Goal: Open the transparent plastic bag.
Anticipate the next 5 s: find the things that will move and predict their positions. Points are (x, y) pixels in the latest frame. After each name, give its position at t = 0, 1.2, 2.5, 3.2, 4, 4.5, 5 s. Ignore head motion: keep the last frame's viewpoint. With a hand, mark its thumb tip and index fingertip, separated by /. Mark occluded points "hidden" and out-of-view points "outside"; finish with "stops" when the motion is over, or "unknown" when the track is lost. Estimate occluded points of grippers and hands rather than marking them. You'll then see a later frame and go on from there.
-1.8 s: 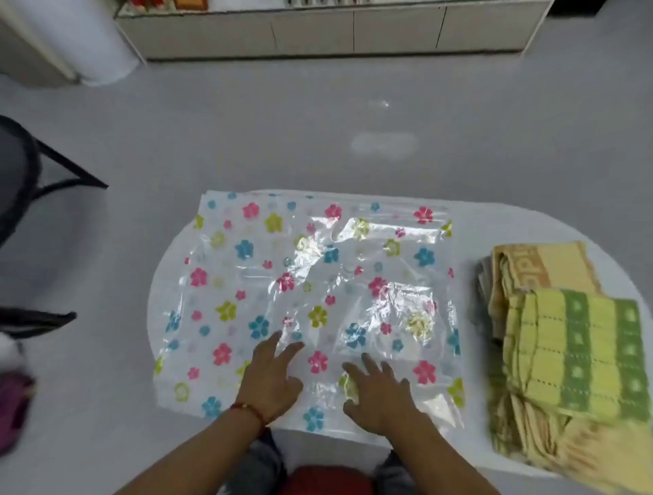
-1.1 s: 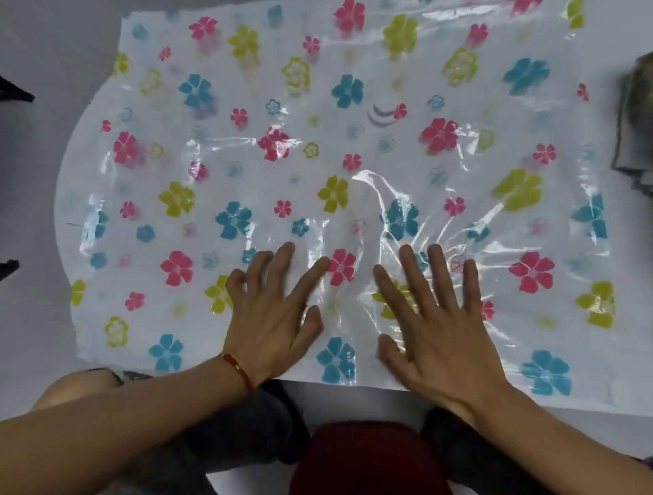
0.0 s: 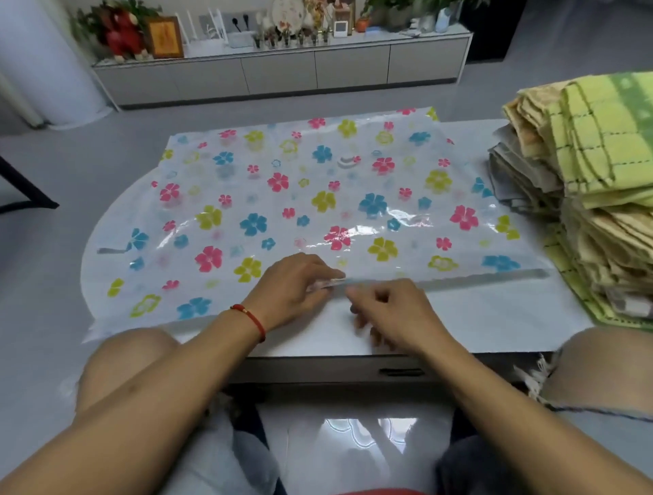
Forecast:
transparent flower-print plastic bag: (311, 209) (306, 207) (300, 211) (291, 207) (276, 217) (278, 219) (297, 211)
left hand: (333, 284)/(340, 273) (336, 276)/(338, 283) (327, 284)/(350, 262) (332, 287)/(321, 220) (336, 304)/(313, 215) (324, 286)/(295, 201) (276, 249)/(293, 248)
right hand: (352, 285)/(357, 311) (343, 281)/(337, 294) (353, 293)/(348, 313) (355, 303)/(357, 266) (429, 263)/(421, 214) (446, 291)/(455, 261) (323, 316)/(312, 303)

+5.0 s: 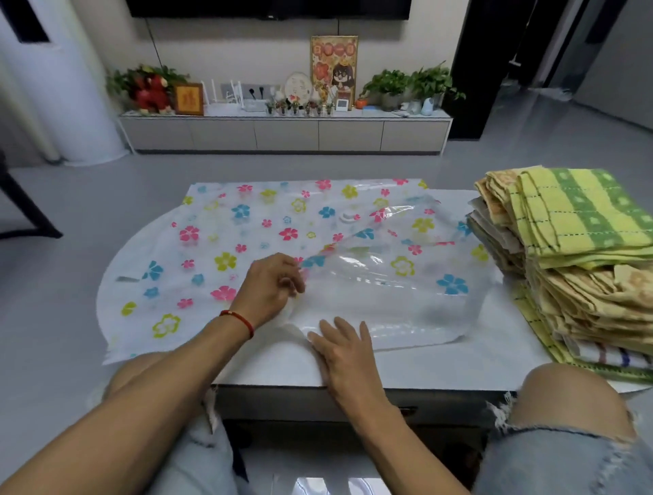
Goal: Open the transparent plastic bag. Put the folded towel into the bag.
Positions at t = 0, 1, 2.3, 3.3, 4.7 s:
transparent flower-print plastic bag: (301, 255) (319, 252) (331, 260) (287, 262) (301, 250)
green and yellow checked towel: (582, 212) (582, 212) (582, 212) (606, 206) (374, 226)
left hand: (286, 286)/(301, 287) (252, 304)/(276, 297) (195, 235)/(224, 225) (325, 268)/(342, 206) (331, 229)/(349, 141)
right hand: (323, 350)/(312, 338) (276, 322)/(270, 328) (260, 350)/(261, 347) (524, 224)/(516, 219) (382, 237)/(379, 221)

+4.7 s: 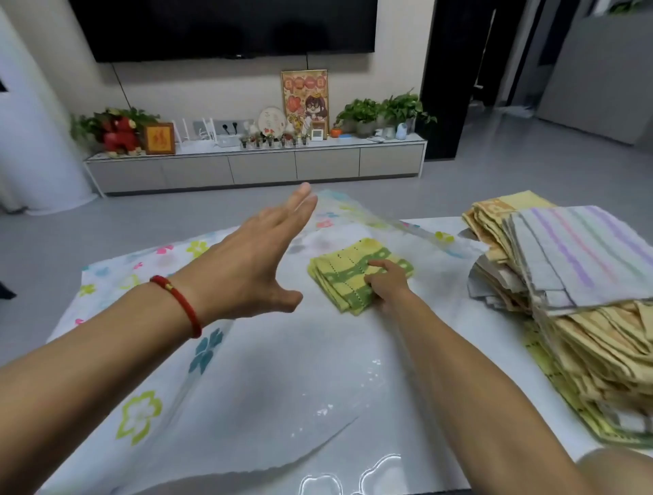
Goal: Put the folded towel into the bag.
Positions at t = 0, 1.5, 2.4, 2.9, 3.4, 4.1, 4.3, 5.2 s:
transparent flower-print plastic bag: (265, 332) (254, 326) (237, 338) (244, 347) (256, 338) (238, 357) (233, 355) (255, 347)
white towel with pastel stripes: (582, 253) (600, 263) (284, 284) (290, 278) (279, 296) stops
yellow towel with orange lettering: hidden (630, 305) (630, 305) (630, 305) (609, 297) (637, 332) (633, 353) (201, 323)
left hand: (303, 297)/(316, 191) (284, 341)/(296, 303) (268, 296)/(272, 231) (283, 300)/(287, 234) (337, 304)/(332, 237) (276, 406)/(288, 352) (255, 429)/(262, 376) (166, 409)/(204, 271)
right hand: (368, 282)/(364, 263) (606, 241)/(587, 211) (283, 305)/(283, 290) (316, 300)/(312, 295) outside outside/(627, 284) (652, 338)/(596, 304) (179, 362)/(189, 333)

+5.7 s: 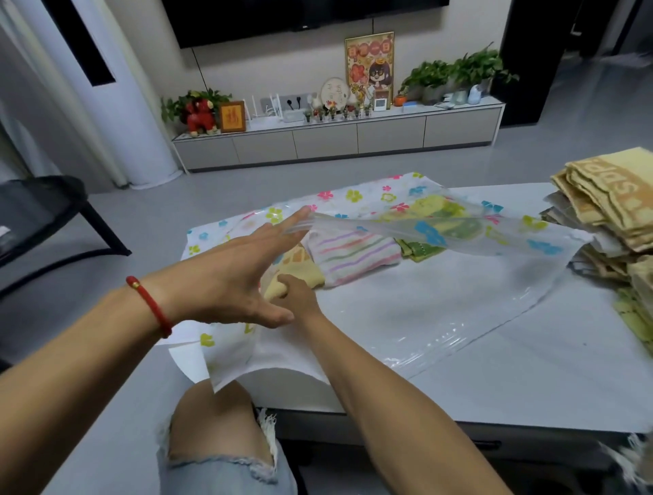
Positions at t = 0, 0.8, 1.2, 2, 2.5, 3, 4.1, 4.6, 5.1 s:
transparent flower-print plastic bag: (367, 270) (348, 288) (362, 285) (347, 287) (367, 265) (377, 272) (363, 283) (335, 297) (348, 278)
yellow towel with orange logo: outside outside outside (574, 303) (434, 214) (433, 213) (429, 219) stops
yellow towel with orange lettered band: hidden hidden hidden outside outside outside outside (639, 315) (361, 216)
left hand: (292, 319)/(322, 223) (433, 300)/(439, 261) (453, 303)/(448, 254) (434, 205)/(440, 141) (434, 189)/(440, 126) (445, 205)/(451, 150) (410, 287)/(395, 249) (364, 240)/(381, 184) (358, 204)/(390, 144)
right hand: (264, 298)/(275, 282) outside outside (594, 284)/(547, 254) (432, 233)/(437, 216) (438, 229)/(444, 215) outside outside/(605, 251) (362, 231)/(369, 205)

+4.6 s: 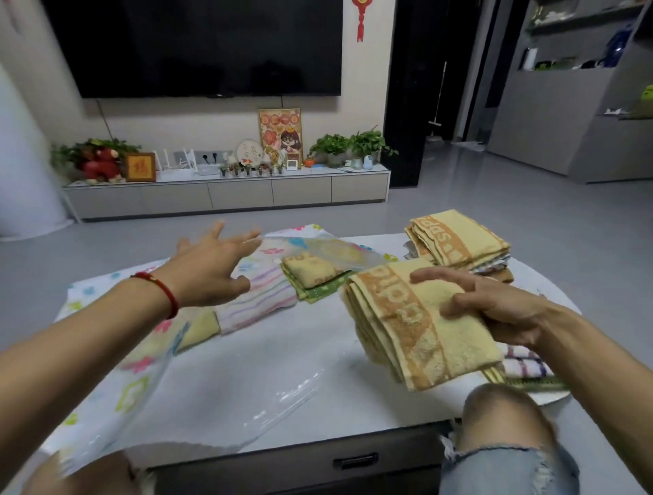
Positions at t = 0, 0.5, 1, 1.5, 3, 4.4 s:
transparent flower-print plastic bag: (219, 337) (227, 316) (237, 317) (242, 314) (221, 343) (237, 308)
yellow towel with orange lettered band: (420, 322) (252, 263) (255, 282) stops
white towel with red and blue stripes: (522, 361) (522, 361) (522, 361) (522, 361) (507, 341) (175, 298)
left hand: (246, 283)/(262, 235) (234, 252)/(262, 205) (236, 263)/(264, 212) (241, 272)/(276, 226) (199, 383)/(204, 345) (187, 328)/(194, 256)
right hand: (442, 315)/(412, 281) (256, 277)/(264, 253) (264, 298)/(277, 275) (306, 288)/(322, 276) (506, 310)/(498, 301) (174, 322)/(180, 308)

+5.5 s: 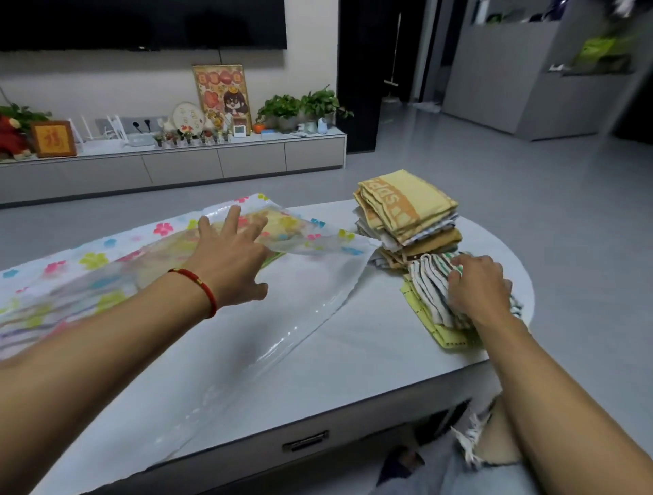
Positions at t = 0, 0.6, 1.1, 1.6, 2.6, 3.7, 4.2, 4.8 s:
transparent flower-print plastic bag: (173, 316) (176, 318) (160, 320) (175, 308) (189, 315) (160, 311) (161, 310) (188, 301)
white towel with green stripes: (454, 288) (447, 297) (295, 270) (287, 256) (281, 276) stops
green and yellow checked towel: (444, 327) (444, 327) (444, 327) (444, 327) (447, 310) (279, 238) (283, 250) (289, 249)
left hand: (268, 289)/(271, 253) (265, 257)/(258, 227) (262, 234)/(252, 200) (265, 254)/(267, 209) (266, 280)/(268, 229) (248, 247)/(250, 188) (254, 247)/(252, 194) (261, 242)/(259, 201)
right hand: (460, 273)/(456, 263) (455, 287)/(446, 266) (301, 276)/(305, 260) (289, 263)/(298, 246) (461, 320)/(475, 285) (292, 259)/(290, 242) (303, 265)/(301, 241) (415, 191)/(420, 181)

